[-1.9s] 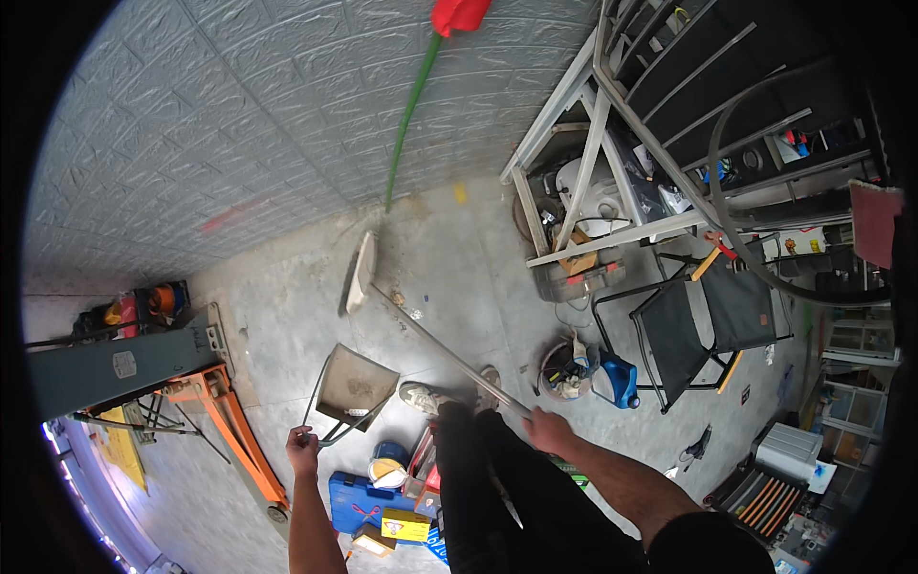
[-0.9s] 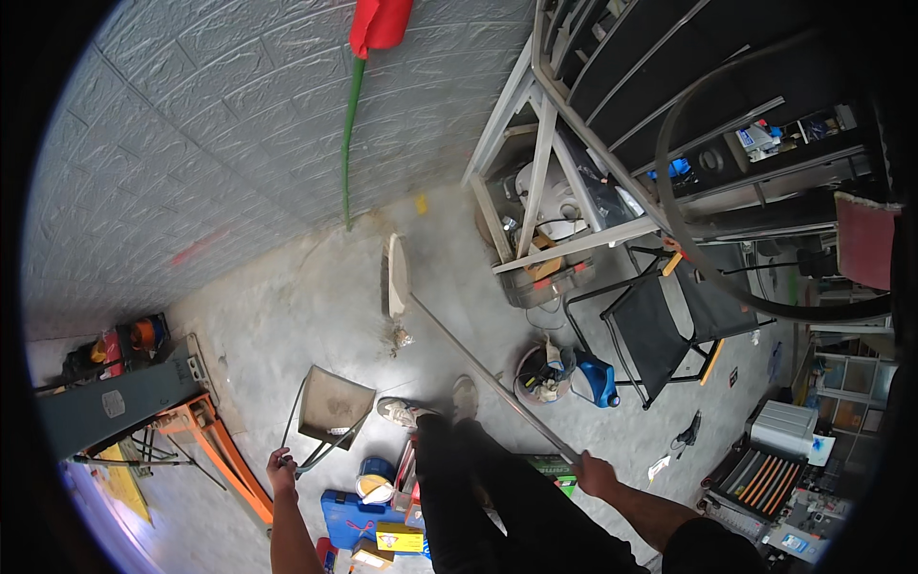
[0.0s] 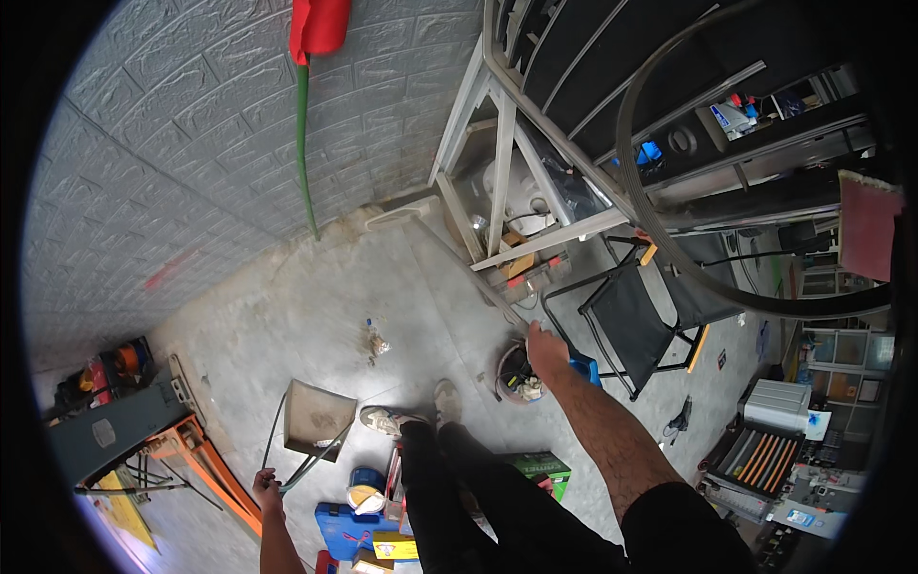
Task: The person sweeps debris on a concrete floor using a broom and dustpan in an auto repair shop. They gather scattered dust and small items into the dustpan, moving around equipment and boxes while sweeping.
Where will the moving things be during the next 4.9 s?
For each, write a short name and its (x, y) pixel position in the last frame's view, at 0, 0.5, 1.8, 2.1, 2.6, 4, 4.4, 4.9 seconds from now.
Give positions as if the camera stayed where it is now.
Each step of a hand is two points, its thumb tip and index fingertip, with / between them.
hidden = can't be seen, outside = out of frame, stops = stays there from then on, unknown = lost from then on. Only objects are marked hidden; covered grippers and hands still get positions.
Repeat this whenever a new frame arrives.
long-handled beige broom: (442, 245) (422, 330) (486, 346) (464, 351) (376, 392) (316, 331) (378, 367) (348, 357)
long-handled metal dustpan: (316, 423) (314, 427) (319, 427) (318, 429) (306, 431) (288, 441) stops
right hand: (538, 342)/(539, 329) (510, 445)/(517, 432) (499, 462)/(508, 472) (441, 460)/(445, 470) (443, 507)/(454, 510) (432, 395)/(414, 366) (533, 439)/(511, 415) (478, 414)/(458, 391)

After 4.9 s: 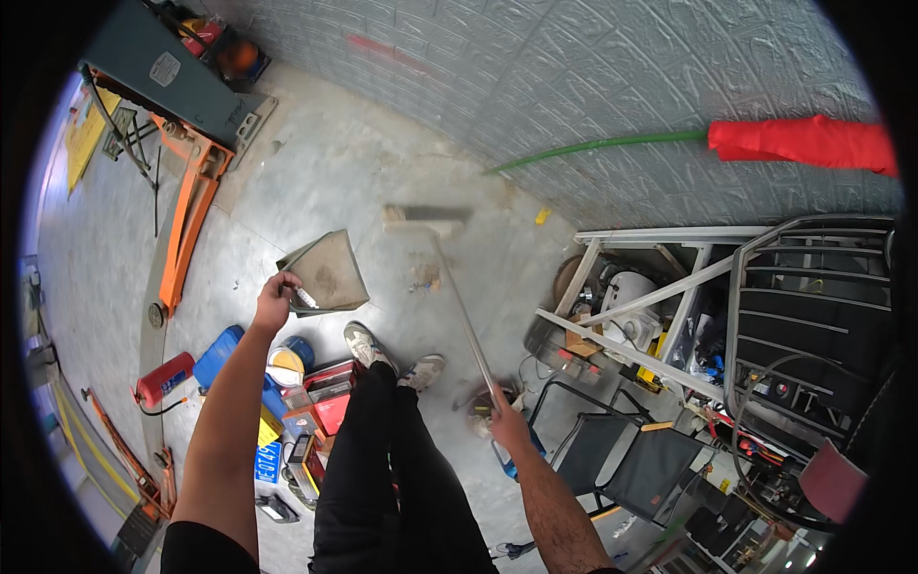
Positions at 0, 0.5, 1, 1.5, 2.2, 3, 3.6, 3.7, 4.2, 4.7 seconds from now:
long-handled beige broom: (452, 280) (449, 270) (445, 286) (437, 245) (430, 293) (514, 320) (373, 316) (359, 312) (488, 341) (374, 334)
long-handled metal dustpan: (323, 276) (318, 276) (315, 275) (309, 274) (309, 267) (369, 241) (369, 237) (369, 236) (341, 248) (327, 260)
small pile of dust and scraps: (425, 277) (425, 277) (425, 277) (425, 277) (425, 277) (425, 277) (372, 276) (363, 276) (319, 275) (307, 293)
left hand: (288, 295)/(297, 286) (288, 295)/(297, 288) (288, 295)/(299, 290) (293, 292)/(302, 290) (293, 299)/(301, 293) (339, 273)/(349, 272) (330, 272)/(337, 264) (329, 273)/(337, 264) (304, 290)/(307, 282) (288, 304)/(293, 290)
right hand: (493, 414)/(498, 385) (491, 433)/(499, 407) (487, 423)/(492, 397) (477, 402)/(484, 377) (505, 429)/(501, 398) (477, 414)/(499, 397) (326, 410)/(352, 389) (333, 413)/(353, 386) (465, 441)/(481, 418) (342, 451)/(366, 417)

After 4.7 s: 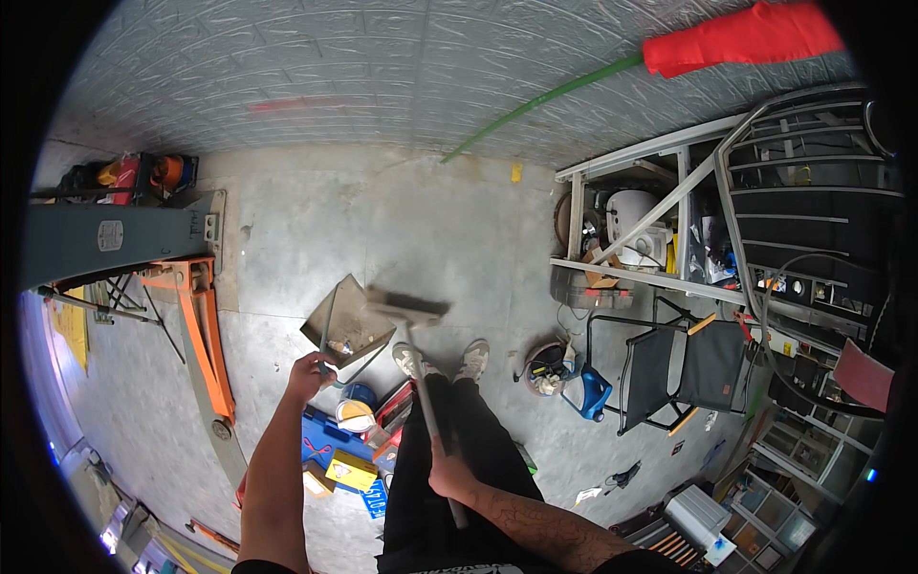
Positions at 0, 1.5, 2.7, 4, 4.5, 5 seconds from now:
long-handled beige broom: (416, 364) (365, 351) (292, 348) (293, 341) (390, 270) (287, 400)
long-handled metal dustpan: (346, 324) (285, 359) (375, 378) (399, 391) (407, 392) (413, 388)
small pile of dust and scraps: (341, 344) (324, 363) (448, 352) (458, 357) (466, 356) (469, 358)
left hand: (333, 378)/(331, 365) (296, 405)/(288, 390) (444, 440)/(437, 440) (471, 439)/(466, 440) (483, 439)/(479, 441) (487, 440)/(482, 442)
right hand: (436, 474)/(442, 437) (470, 457)/(454, 423) (367, 310)/(343, 310) (360, 292)/(345, 279) (519, 211)/(501, 204) (353, 386)/(358, 381)

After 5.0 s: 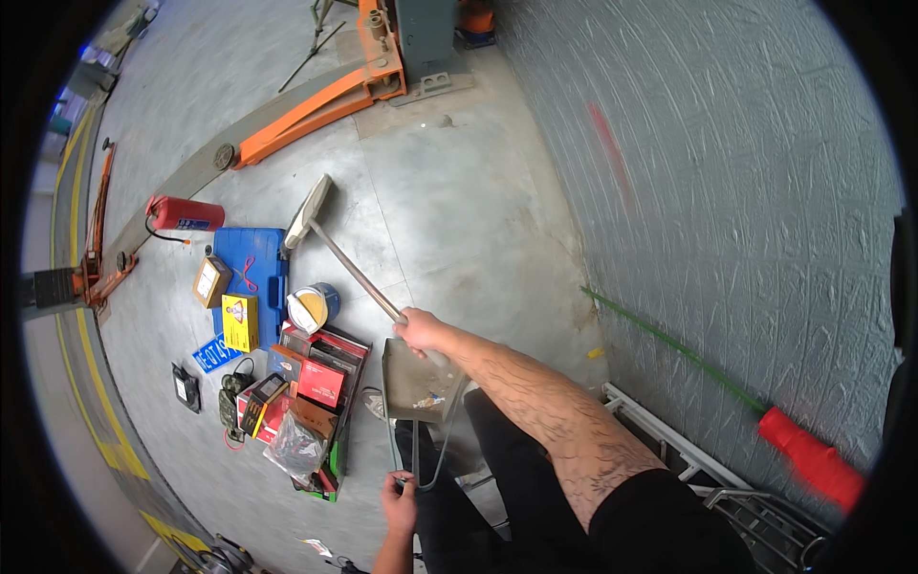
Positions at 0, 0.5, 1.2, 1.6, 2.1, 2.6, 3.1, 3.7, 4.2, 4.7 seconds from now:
long-handled beige broom: (337, 253) (492, 309) (587, 225) (578, 196) (548, 246) (534, 95) (554, 211) (528, 137) (545, 242) (497, 144)
long-handled metal dustpan: (420, 386) (431, 384) (460, 315) (442, 261) (390, 241) (403, 220) (418, 220) (414, 230) (412, 227) (405, 216)
small pile of dust and scraps: (429, 400) (452, 396) (472, 343) (443, 283) (382, 258) (395, 236) (413, 234) (409, 246) (405, 242) (397, 229)
left hand: (414, 480)/(411, 478) (395, 497)/(389, 495) (332, 386)/(334, 389) (312, 324)/(312, 332) (302, 239)/(304, 242) (326, 224)/(337, 224) (335, 233)/(344, 232) stops
right hand: (395, 328)/(401, 329) (599, 400)/(608, 394) (602, 369)/(608, 354) (593, 291)/(595, 266) (567, 422)/(581, 396) (549, 170)/(548, 174) (580, 330)/(588, 330) (536, 237)/(539, 249) (567, 365)/(569, 380) (499, 275)/(510, 280)

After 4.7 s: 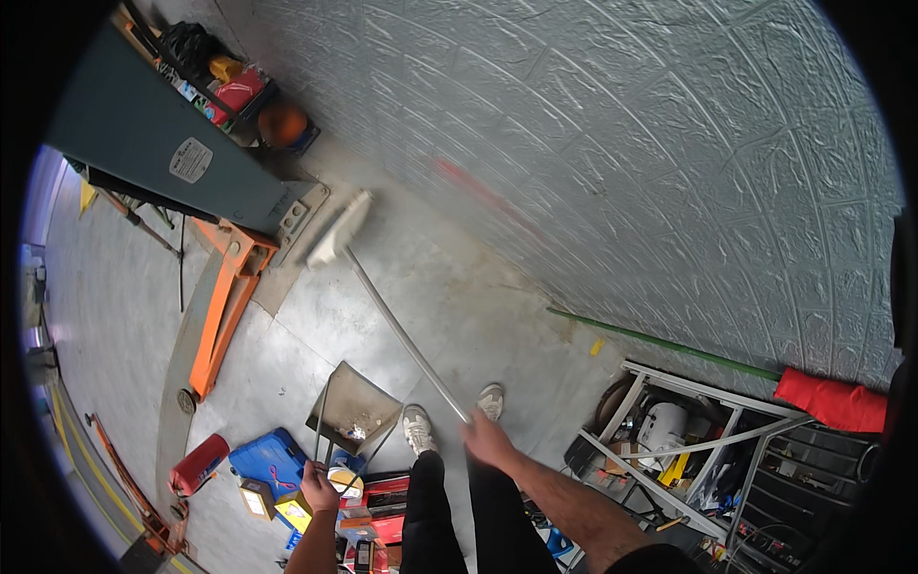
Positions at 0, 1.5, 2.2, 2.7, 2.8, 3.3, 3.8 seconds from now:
long-handled beige broom: (376, 297) (504, 340) (490, 339) (526, 404) (533, 410) (512, 348) (488, 397)
long-handled metal dustpan: (353, 413) (372, 417) (376, 420) (367, 426) (366, 427) (341, 430) (311, 434)
small pile of dust and scraps: (356, 429) (383, 435) (387, 440) (379, 443) (376, 444) (345, 451) (321, 454)
right hand: (460, 423)/(472, 416) (575, 439)/(585, 448) (551, 437)/(556, 445) (558, 563)/(559, 566) (557, 550)/(558, 553) (499, 445)/(504, 454) (519, 512)/(527, 519)

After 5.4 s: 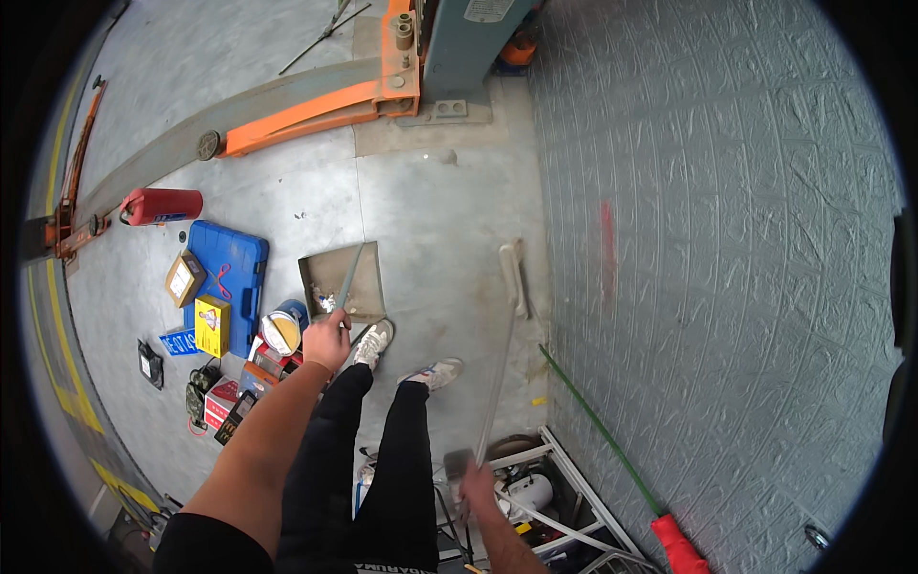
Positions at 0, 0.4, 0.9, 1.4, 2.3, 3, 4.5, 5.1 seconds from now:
long-handled beige broom: (506, 339) (502, 334) (527, 281) (484, 351) (476, 413) (534, 458) (494, 471) (499, 484)
long-handled metal dustpan: (341, 286) (350, 285) (353, 286) (372, 291) (391, 322) (387, 332) stops
small pile of dust and scraps: (324, 301) (328, 300) (332, 303) (357, 310) (386, 345) (376, 359) stops
left hand: (342, 329)/(343, 325) (340, 330)/(341, 326) (340, 328)/(342, 325) (338, 326)/(341, 324) (325, 315)/(327, 314) (319, 297)/(323, 297) stops
right hand: (469, 459)/(469, 470) (462, 438)/(463, 446) (490, 366)/(490, 377) (457, 475)/(461, 481) (410, 520)/(410, 523) (480, 516)/(477, 520) (428, 542)/(422, 543) (440, 521)/(434, 526)

